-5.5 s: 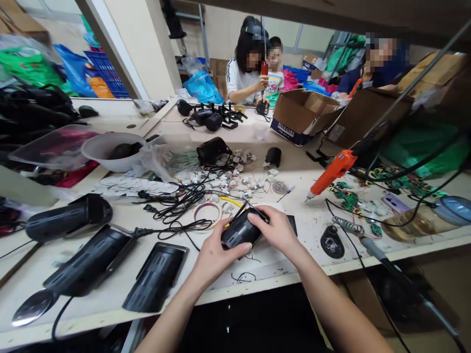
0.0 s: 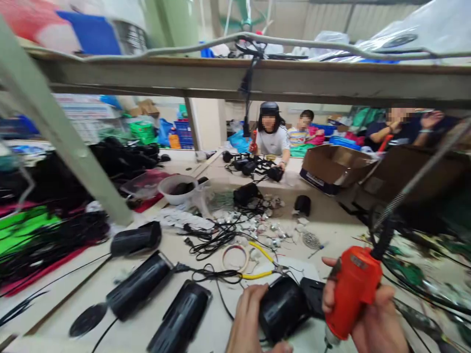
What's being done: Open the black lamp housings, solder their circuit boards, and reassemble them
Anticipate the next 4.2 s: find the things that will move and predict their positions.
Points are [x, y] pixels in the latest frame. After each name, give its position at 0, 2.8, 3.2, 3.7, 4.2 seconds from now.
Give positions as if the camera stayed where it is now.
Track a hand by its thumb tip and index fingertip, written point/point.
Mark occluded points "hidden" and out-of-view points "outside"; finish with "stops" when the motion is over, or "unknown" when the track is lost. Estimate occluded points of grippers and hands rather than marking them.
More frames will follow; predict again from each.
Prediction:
black lamp housing with bracket: [282, 308] hidden [235, 272] [233, 285] [233, 285]
black lamp housing with bracket: [275, 174] [299, 184] [302, 274] [293, 303] [296, 298]
orange electric screwdriver: [351, 292] [374, 239] stops
right hand: [395, 293]/[329, 264] [296, 197]/[306, 201] [306, 295]/[320, 315] [296, 325]/[310, 346] [295, 328]/[299, 301]

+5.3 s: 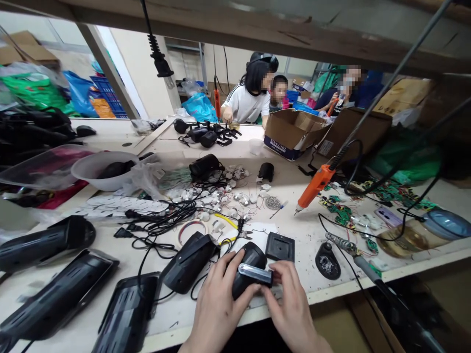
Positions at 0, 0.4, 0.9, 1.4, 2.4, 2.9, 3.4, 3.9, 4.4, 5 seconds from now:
black lamp housing with bracket: [251, 270] [250, 269] [251, 271] [251, 269] [247, 274] [248, 275] [245, 273] [245, 277] [245, 276] [248, 271]
orange electric screwdriver: [315, 187] [315, 187] [310, 192] [246, 219] hidden [198, 245] [236, 229] [245, 226] [241, 226] [278, 209]
left hand: [250, 283]/[244, 253] [246, 283]/[244, 254] [253, 285]/[245, 255] [252, 277]/[249, 257] [254, 278]/[251, 261] [252, 280]/[253, 256] [253, 275]/[252, 268] [253, 277]/[250, 271] [253, 277]/[252, 264] [250, 279]/[249, 263]
right hand: [271, 283]/[266, 269] [293, 254]/[296, 243] [295, 191]/[310, 188] [307, 201]/[268, 197] [271, 228]/[219, 211] [262, 225]/[206, 222] [265, 227]/[212, 240] [275, 225]/[220, 247] [265, 227]/[210, 244] [264, 221]/[256, 204]

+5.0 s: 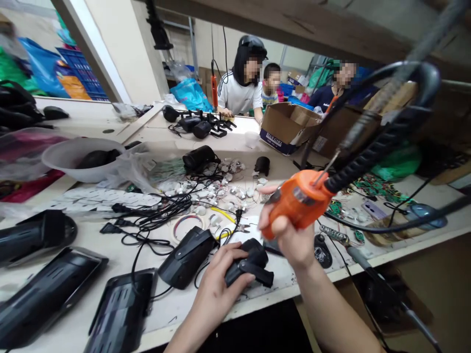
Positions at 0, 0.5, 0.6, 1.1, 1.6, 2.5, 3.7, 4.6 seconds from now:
black lamp housing with bracket: [248, 264] [247, 264] [245, 264] [238, 254] [250, 268] [249, 262] [246, 259] [244, 257]
orange electric screwdriver: [296, 203] [320, 172] [319, 181] stops
small thin hand screwdriver: hidden [276, 203] [276, 203] [281, 216] [275, 299] [273, 296] [265, 284] [261, 280]
left hand: [251, 271]/[248, 256] [246, 273]/[239, 247] [248, 274]/[239, 247] [244, 266]/[230, 241] [247, 285]/[238, 243] [248, 279]/[241, 236] [242, 275]/[244, 237] [240, 271]/[238, 234]
right hand: [277, 215]/[263, 198] [300, 190]/[306, 186] [290, 196]/[290, 192] [286, 225]/[280, 220] [283, 304]/[273, 310] [282, 301]/[267, 302] [271, 293]/[255, 289] [271, 299]/[254, 281]

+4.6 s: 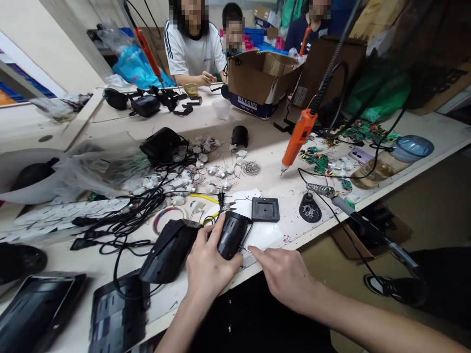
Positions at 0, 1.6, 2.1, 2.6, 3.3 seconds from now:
black lamp housing with bracket: [232, 234] hidden hidden [234, 226] [231, 225]
right hand: [263, 265]/[246, 252] [260, 271]/[254, 260] unknown

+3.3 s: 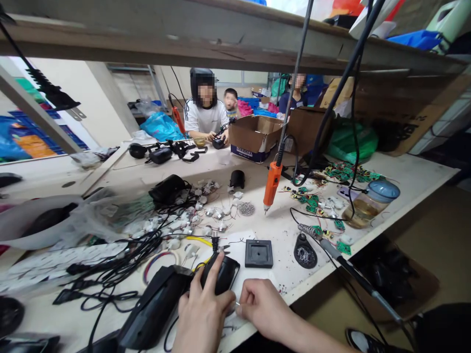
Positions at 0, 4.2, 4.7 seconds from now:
small thin hand screwdriver: [240, 305] hidden [242, 315]

